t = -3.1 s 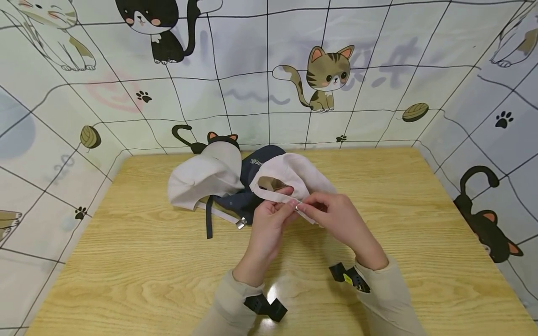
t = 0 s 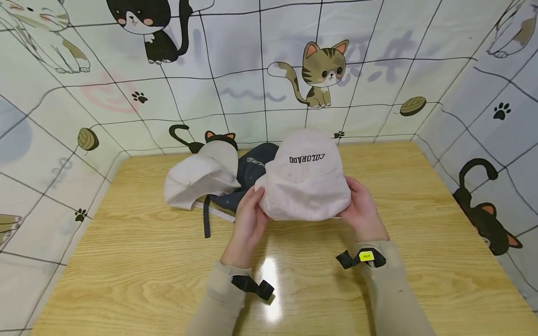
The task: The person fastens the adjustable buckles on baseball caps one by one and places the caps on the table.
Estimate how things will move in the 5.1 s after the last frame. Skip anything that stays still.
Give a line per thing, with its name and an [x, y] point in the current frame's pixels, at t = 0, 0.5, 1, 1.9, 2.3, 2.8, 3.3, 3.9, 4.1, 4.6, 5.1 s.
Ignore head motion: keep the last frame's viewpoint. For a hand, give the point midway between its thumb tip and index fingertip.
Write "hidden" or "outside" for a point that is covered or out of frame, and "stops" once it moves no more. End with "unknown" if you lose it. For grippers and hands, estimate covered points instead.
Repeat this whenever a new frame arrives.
pale pink COLORADO cap: [306, 179] [313, 181] [326, 186] [354, 184] stops
left hand: [268, 184] [281, 190] [298, 188] [322, 198] [330, 204] [330, 206] [306, 195] [261, 184] [259, 187] [256, 199] [259, 192]
right hand: [342, 175] [349, 176] [356, 177] unknown

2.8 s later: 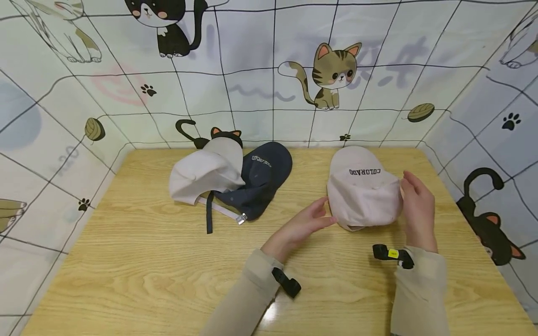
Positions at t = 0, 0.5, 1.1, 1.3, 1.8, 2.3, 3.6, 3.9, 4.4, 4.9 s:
navy blue cap: [261, 179] [261, 179] [261, 179] [261, 179] [262, 179] [269, 181] [283, 176] [284, 176] [286, 173] [280, 172]
white cap: [208, 173] [208, 173] [208, 173] [208, 173] [208, 173] [208, 173] [218, 178] [210, 177] stops
left hand: [335, 208] [312, 195] [268, 183] [265, 185] [261, 198] [264, 190] [249, 187] [240, 190] [275, 205] [281, 195]
right hand: [410, 173] [373, 161] [320, 162] [313, 165] [294, 179] [282, 199] [307, 174] [313, 174] [319, 175] [313, 175]

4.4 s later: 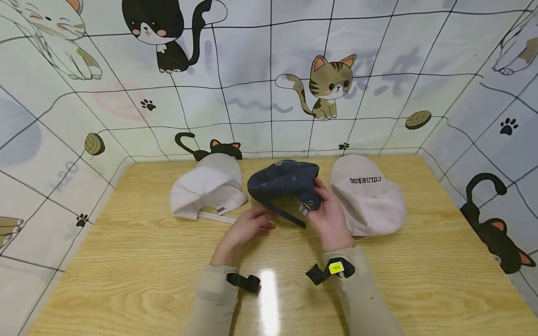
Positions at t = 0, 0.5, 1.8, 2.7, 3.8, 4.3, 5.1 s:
navy blue cap: [284, 182] [278, 182] [272, 179] stops
left hand: [275, 215] [280, 204] [277, 199] [273, 193] [271, 191] [269, 193] [265, 192]
right hand: [318, 183] [312, 184] [284, 191] [286, 186] [286, 191] [285, 191] [293, 189]

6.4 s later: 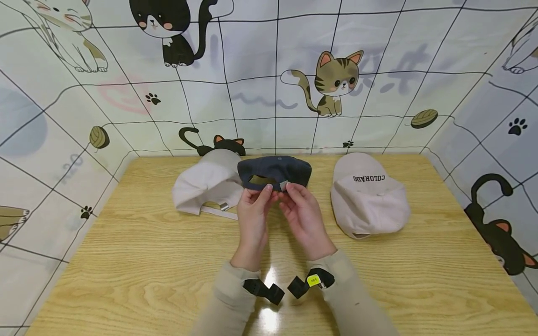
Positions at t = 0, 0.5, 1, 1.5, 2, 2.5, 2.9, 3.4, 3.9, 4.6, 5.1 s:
right hand: [292, 185] [294, 184] [292, 185] [290, 185] [288, 186] [285, 188] [287, 186] [282, 189] [281, 190] [276, 193] [277, 196]

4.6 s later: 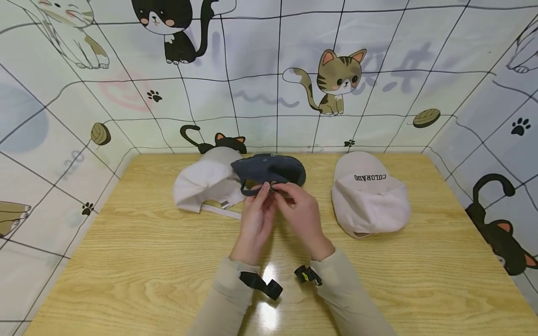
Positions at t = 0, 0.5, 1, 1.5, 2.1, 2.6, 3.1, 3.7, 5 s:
navy blue cap: [269, 171] [271, 171] [274, 172] [275, 174] [276, 173] [276, 173] [277, 173] [277, 173] [269, 185]
left hand: [270, 186] [272, 186] [279, 191] [276, 190] [281, 193] [281, 193] [283, 194] [281, 193] [253, 179]
right hand: [278, 191] [279, 194] [284, 196] [288, 196] [290, 195] [289, 195] [290, 194] [288, 194] [280, 221]

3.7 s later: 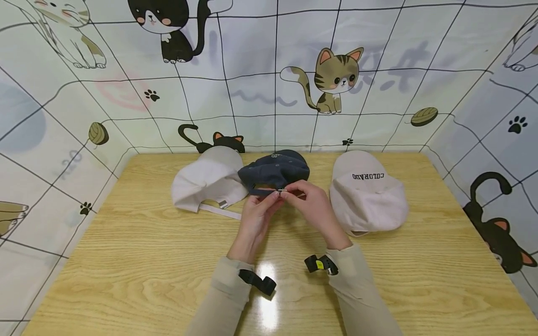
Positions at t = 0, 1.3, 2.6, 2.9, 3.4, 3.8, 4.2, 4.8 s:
navy blue cap: [275, 172] [267, 184] [258, 174] [258, 176] [260, 174] [258, 168] stops
left hand: [279, 192] [251, 178] [256, 182] [278, 188] [282, 190] [283, 192] [289, 192] [289, 193]
right hand: [286, 193] [277, 220] [284, 200] [286, 195] [287, 193] [286, 193] [290, 193] [292, 192]

